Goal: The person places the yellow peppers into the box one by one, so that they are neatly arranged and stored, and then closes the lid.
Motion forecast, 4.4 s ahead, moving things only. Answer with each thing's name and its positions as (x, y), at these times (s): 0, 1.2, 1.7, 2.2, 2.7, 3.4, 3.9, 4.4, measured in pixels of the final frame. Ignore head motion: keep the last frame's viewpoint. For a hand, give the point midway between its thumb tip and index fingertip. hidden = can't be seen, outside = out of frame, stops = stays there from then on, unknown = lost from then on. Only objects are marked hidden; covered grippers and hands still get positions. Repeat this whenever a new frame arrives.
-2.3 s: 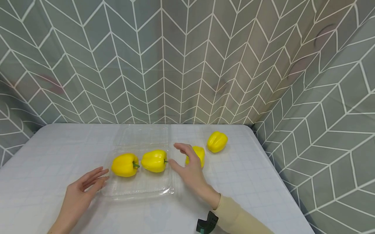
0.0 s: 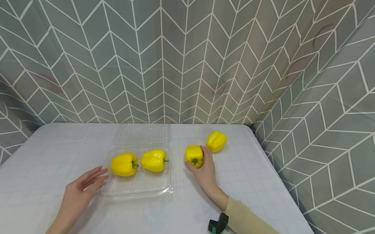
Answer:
yellow bell pepper: (194, 157) (193, 156) (193, 155) (192, 154) (191, 154) (189, 153) (184, 154) (175, 156)
right hand: (192, 156) (190, 156) (192, 156) (191, 156) (190, 156) (188, 155) (183, 156) (175, 158)

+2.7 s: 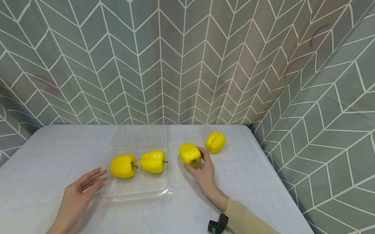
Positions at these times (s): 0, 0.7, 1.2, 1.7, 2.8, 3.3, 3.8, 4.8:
yellow bell pepper: (190, 155) (188, 153) (183, 154) (174, 157) (156, 163) (148, 166) (139, 171) (125, 180)
right hand: (189, 157) (187, 155) (183, 156) (174, 159) (156, 165) (149, 168) (140, 174) (126, 180)

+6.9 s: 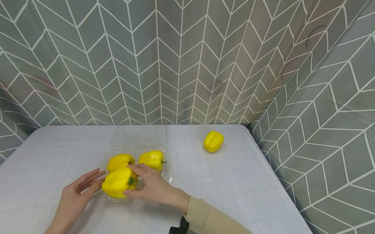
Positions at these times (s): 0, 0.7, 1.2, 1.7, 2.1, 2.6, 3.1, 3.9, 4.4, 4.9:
right hand: (122, 181) (123, 182) (121, 182) (123, 184) (124, 183) (131, 181) (143, 178) (165, 167) (179, 154) (192, 143)

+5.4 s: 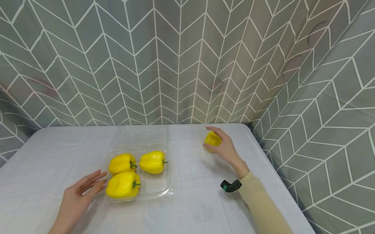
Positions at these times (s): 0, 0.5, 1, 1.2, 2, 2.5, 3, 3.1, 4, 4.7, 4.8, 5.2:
yellow bell pepper: (213, 140) (213, 140) (214, 141) (214, 141) (213, 140) (213, 140) (212, 141) (212, 141) (211, 140) (197, 148) (195, 149) (191, 153)
right hand: (204, 137) (213, 135) (217, 137) (217, 138) (214, 138) (212, 138) (212, 138) (212, 138) (212, 137) (197, 145) (195, 147) (190, 151)

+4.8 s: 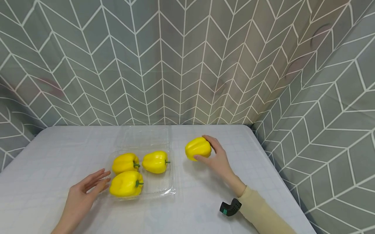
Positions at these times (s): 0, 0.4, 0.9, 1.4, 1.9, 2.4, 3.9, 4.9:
yellow bell pepper: (198, 149) (194, 153) (186, 158) (176, 164) (161, 173) (155, 179) (156, 180) (161, 181)
right hand: (198, 147) (192, 151) (184, 157) (173, 163) (159, 171) (152, 176) (152, 180) (155, 181)

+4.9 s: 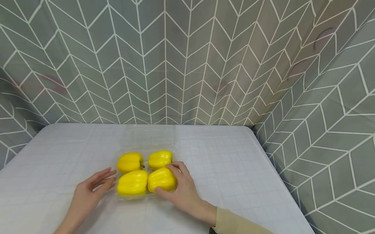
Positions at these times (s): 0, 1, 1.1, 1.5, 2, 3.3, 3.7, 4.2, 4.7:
yellow bell pepper: (162, 180) (189, 185) stops
clear plastic clamshell box: (146, 168) (169, 172) (170, 172) (171, 171) (171, 171) (172, 168) (172, 168) (172, 173) (172, 176)
left hand: (110, 174) (135, 179) (136, 176) (137, 165) (138, 157) stops
right hand: (158, 179) (189, 178) (193, 173) (199, 159) (199, 154) (200, 151) (200, 151) (199, 153) (204, 152)

